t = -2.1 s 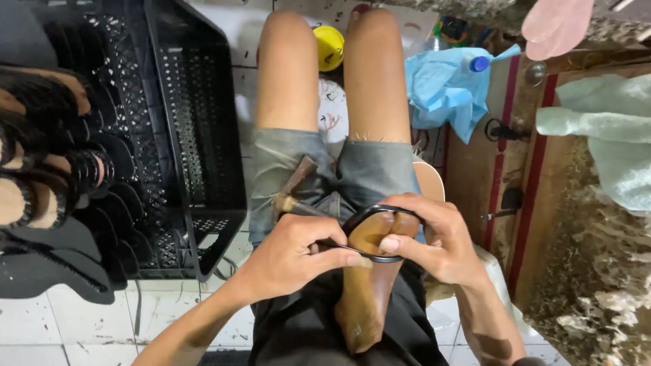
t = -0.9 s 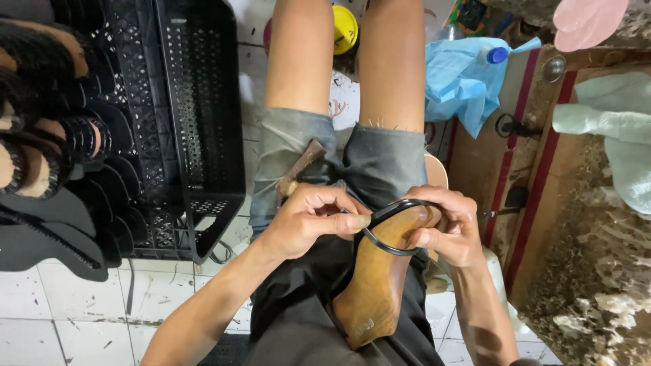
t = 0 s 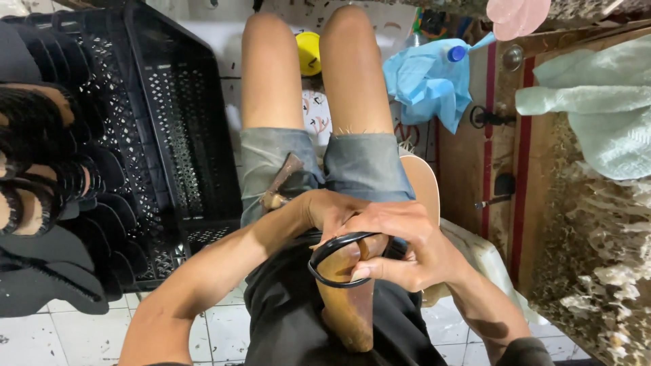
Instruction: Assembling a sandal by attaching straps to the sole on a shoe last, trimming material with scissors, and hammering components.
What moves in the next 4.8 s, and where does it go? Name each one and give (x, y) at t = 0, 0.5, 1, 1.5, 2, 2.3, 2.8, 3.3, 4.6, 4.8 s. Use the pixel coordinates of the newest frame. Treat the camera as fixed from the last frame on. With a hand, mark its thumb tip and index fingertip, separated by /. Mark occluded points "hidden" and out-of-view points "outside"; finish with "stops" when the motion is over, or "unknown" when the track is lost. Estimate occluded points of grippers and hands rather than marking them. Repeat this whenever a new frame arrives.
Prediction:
wooden shoe last with sandal sole: (350, 287) (347, 234) (308, 114) (312, 74) (318, 73) (326, 96) (332, 98) (305, 71) (318, 83) (318, 89)
thin black strap: hidden hidden hidden hidden hidden hidden hidden hidden outside (439, 36)
left hand: (316, 260)/(342, 251) (328, 175)/(360, 184) (216, 84)/(224, 69) (300, 42)/(313, 58) (294, 39)/(315, 55) (305, 64)/(319, 73) (345, 59)/(317, 89) (332, 38)/(321, 72) (348, 121)/(329, 142) (300, 105)/(321, 109)
right hand: (350, 273)/(339, 237) (375, 195)/(373, 143) (358, 153)/(363, 95) (352, 63)/(339, 75) (363, 55)/(349, 77) (369, 79)/(357, 97) (364, 27)/(357, 39) unknown

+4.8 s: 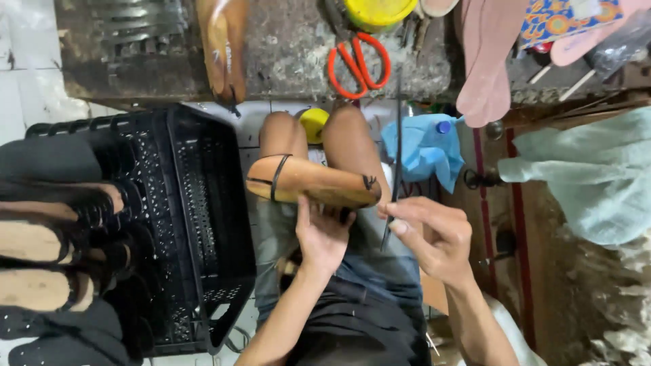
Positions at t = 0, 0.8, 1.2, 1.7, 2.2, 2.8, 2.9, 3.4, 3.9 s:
wooden shoe last with sandal sole: (315, 184) (319, 172) (309, 165) (313, 169) (313, 170) (310, 164) (309, 165) (298, 158) (304, 204)
thin black strap: (397, 163) (342, 215) (316, 191) (306, 187) (304, 190) (306, 193) (305, 193) (323, 207) (328, 235)
left hand: (302, 193)/(319, 194) (301, 210)/(312, 172) (296, 204)/(286, 174) (297, 204)/(286, 180) (299, 201)/(288, 190) (290, 192)/(296, 185) (293, 192)/(296, 185) (292, 206)/(268, 181) (291, 241)/(275, 207)
right hand: (385, 223)/(380, 205) (353, 228)/(351, 219) (326, 200)/(325, 206) (313, 194)/(315, 197) (311, 196)/(313, 202) (309, 195)/(312, 201) (313, 199)/(314, 204) (362, 233)/(355, 237) (368, 247)/(362, 253)

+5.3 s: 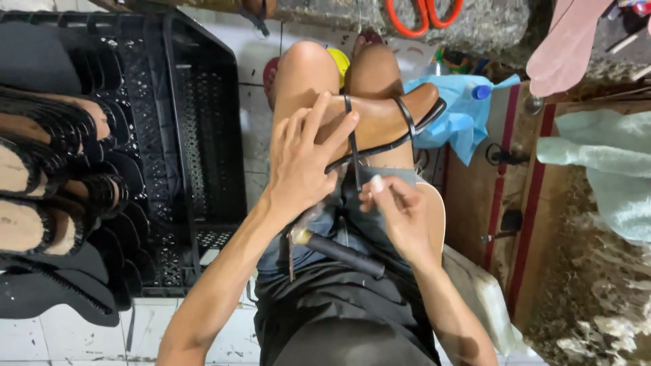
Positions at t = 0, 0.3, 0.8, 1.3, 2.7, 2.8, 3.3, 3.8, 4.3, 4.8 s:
wooden shoe last with sandal sole: (364, 124) (360, 127) (357, 125) (359, 120) (389, 126) (384, 135) (365, 132) (366, 129) (360, 105) (363, 88)
thin black strap: (353, 142) (352, 140) (349, 136) (342, 125) (368, 185) (378, 189) (391, 154) (382, 133) (371, 111) (360, 87)
left hand: (331, 165)/(357, 114) (336, 162)/(356, 116) (336, 164)/(349, 120) (324, 173)/(342, 110) (365, 216)/(361, 146) (363, 196)/(364, 148) (323, 177)/(310, 149) (342, 153)/(362, 115) (357, 124)/(368, 91) (372, 143)/(375, 77)
right hand: (372, 180)/(362, 192) (358, 179)/(354, 189) (348, 177)/(345, 182) (337, 159)/(334, 165) (404, 173)/(381, 170) (413, 181)/(397, 139) (393, 181)/(409, 154) (392, 154)/(393, 115) outside outside

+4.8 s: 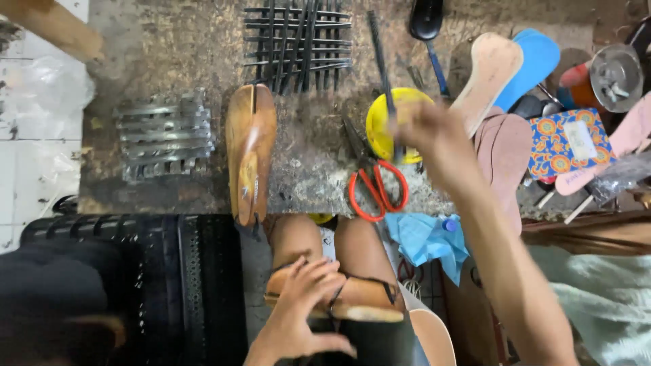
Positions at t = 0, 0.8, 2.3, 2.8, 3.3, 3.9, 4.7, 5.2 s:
wooden shoe last with sandal sole: (338, 295) (337, 319) (326, 304) (327, 300) (327, 300) (327, 300) (327, 300) (332, 307)
thin black strap: (336, 295) (336, 317) (336, 301) (331, 301) (331, 301) (331, 301) (332, 305) (332, 307)
thin black strap: hidden hidden hidden hidden (139, 12) outside outside outside
black studded strap: (384, 81) outside (341, 172) stops
left hand: (351, 347)/(347, 279) (328, 342)/(342, 350) (319, 308)/(322, 301) unknown
right hand: (388, 126)/(392, 130) outside (237, 82)/(243, 80) outside outside outside outside/(385, 357) outside

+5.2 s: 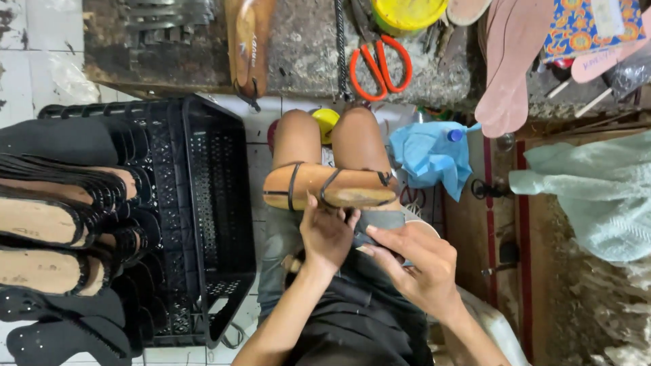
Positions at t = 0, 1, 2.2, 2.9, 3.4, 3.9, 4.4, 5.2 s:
wooden shoe last with sandal sole: (328, 189) (344, 172) (340, 169) (333, 153) (330, 193) (341, 219) (342, 187) (341, 179)
thin black strap: (328, 185) (320, 187) (313, 172) (302, 182) (311, 228) (330, 238) hidden hidden
thin black strap: (368, 240) (330, 194) (328, 192) (349, 210) (353, 232) (338, 232) (354, 199) (342, 189)
left hand: (313, 198)/(323, 193) (311, 201)/(311, 164) (311, 188)/(319, 179) (308, 197)/(294, 170) (304, 248)/(288, 203) (306, 247)/(311, 228) (328, 199)/(348, 176) (328, 202)/(334, 161)
right hand: (364, 250)/(372, 230) (341, 204)/(340, 205) (331, 194)/(333, 200) (375, 229)/(368, 232) (394, 239)/(389, 245) (362, 238)/(362, 243) (354, 208)/(349, 210) (346, 215)/(345, 227)

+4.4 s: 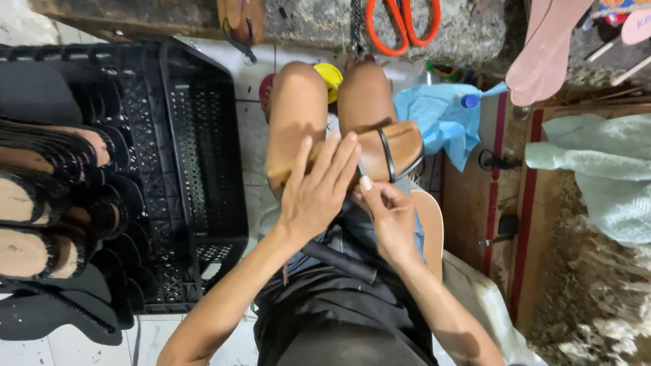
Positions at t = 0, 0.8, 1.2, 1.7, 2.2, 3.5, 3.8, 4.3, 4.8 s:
wooden shoe last with sandal sole: (351, 158) (347, 148) (341, 142) (344, 125) (342, 127) (341, 145) (334, 147) (315, 158) (343, 131)
thin black strap: hidden hidden hidden hidden hidden hidden (330, 145) (336, 171) hidden
thin black strap: (361, 171) (351, 160) (346, 149) (337, 132) (336, 133) hidden (329, 141) (328, 155) hidden
black studded strap: (355, 24) (355, 24) (355, 24) (355, 24) (355, 24) (355, 24) outside (414, 185) (407, 182)
left hand: (336, 172)/(362, 147) (333, 174)/(344, 127) (335, 164)/(337, 119) (327, 160)/(333, 102) (329, 161)/(332, 108) (345, 143)/(352, 131) (336, 188)/(339, 194) (315, 160)/(317, 137) (348, 162)/(342, 119)
right hand: (363, 182)/(358, 184) (357, 191)/(355, 205) (353, 169)/(349, 179) (346, 136)/(350, 111) (339, 152)/(365, 109) outside outside (414, 173)/(395, 161) (412, 187)/(406, 185)

